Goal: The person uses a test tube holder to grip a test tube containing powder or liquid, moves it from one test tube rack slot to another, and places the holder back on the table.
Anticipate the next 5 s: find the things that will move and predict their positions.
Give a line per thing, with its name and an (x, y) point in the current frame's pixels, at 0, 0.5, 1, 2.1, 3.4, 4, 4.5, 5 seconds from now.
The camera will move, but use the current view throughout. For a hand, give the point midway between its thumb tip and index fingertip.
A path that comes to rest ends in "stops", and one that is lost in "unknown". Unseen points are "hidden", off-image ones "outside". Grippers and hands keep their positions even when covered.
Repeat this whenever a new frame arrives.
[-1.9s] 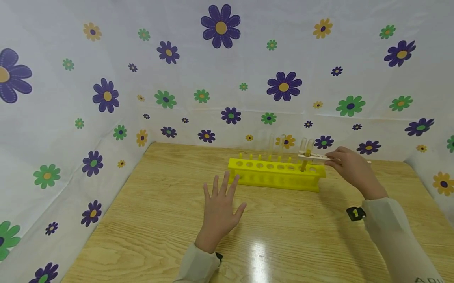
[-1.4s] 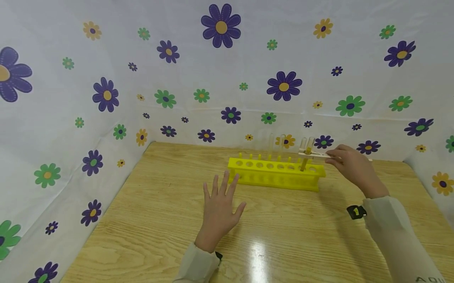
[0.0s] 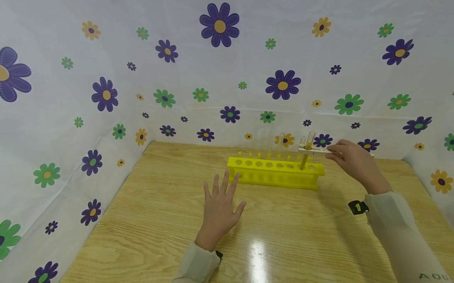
glass test tube with brownish contents: (307, 150) (306, 149) (305, 149) (304, 147) (298, 146) (292, 146) (286, 145) (284, 145)
wooden test tube holder: (324, 152) (323, 150) (322, 149) (321, 147) (316, 146) (308, 146) (303, 145) (300, 145)
right hand: (313, 154) (313, 153) (312, 151) (310, 151) (304, 150) (298, 148) (294, 146) (292, 147)

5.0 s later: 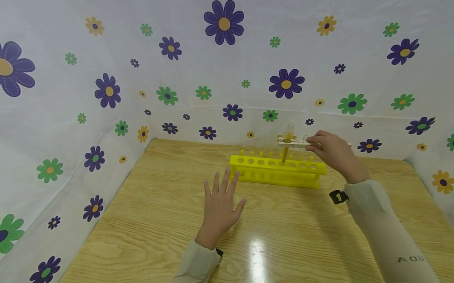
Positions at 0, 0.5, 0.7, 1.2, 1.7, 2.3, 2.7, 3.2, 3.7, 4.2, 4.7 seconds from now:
glass test tube with brownish contents: (287, 144) (284, 144) (283, 144) (281, 144) (278, 144) (275, 143) (275, 144) (274, 145) (274, 146) (274, 148) (274, 150)
wooden test tube holder: (303, 144) (300, 143) (299, 143) (297, 143) (294, 143) (291, 143) (290, 143) (289, 144) (290, 145) (289, 148) (288, 150)
right hand: (294, 145) (291, 145) (290, 145) (288, 145) (286, 145) (283, 146) (282, 146) (281, 147) (281, 148) (281, 149) (280, 152)

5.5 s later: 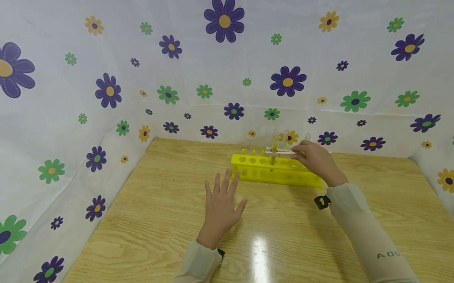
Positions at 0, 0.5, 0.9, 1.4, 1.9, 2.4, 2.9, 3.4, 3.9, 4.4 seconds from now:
wooden test tube holder: (289, 152) (289, 155) (289, 157) (289, 158) (288, 159) stops

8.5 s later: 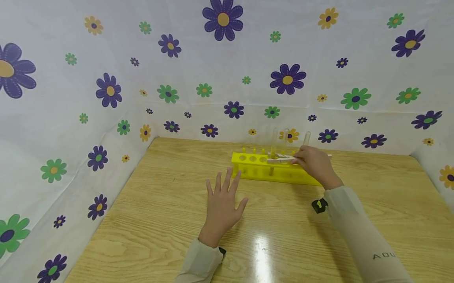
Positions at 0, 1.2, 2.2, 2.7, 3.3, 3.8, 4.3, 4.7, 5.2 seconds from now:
wooden test tube holder: (291, 159) (293, 159) (298, 158) (300, 158) (303, 158) (304, 158) (306, 158) (309, 158) (311, 158)
right hand: (281, 159) (284, 158) (289, 157) (291, 158) (293, 157) (294, 157) (295, 157) (297, 158) (300, 158)

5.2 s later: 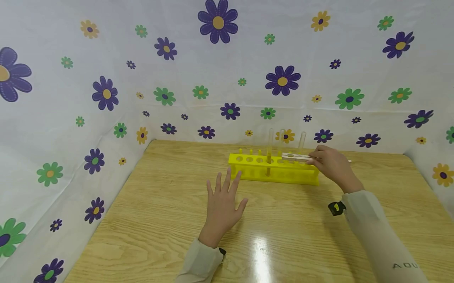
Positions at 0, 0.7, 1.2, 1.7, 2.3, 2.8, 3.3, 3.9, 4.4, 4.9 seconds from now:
wooden test tube holder: (306, 158) (319, 159) (328, 160) (343, 160) (359, 166) (361, 173) (361, 183) (360, 192) (361, 194) (360, 197)
right hand: (296, 158) (308, 159) (316, 161) (329, 161) (342, 166) (345, 173) (345, 183) (345, 190) (346, 193) (346, 196)

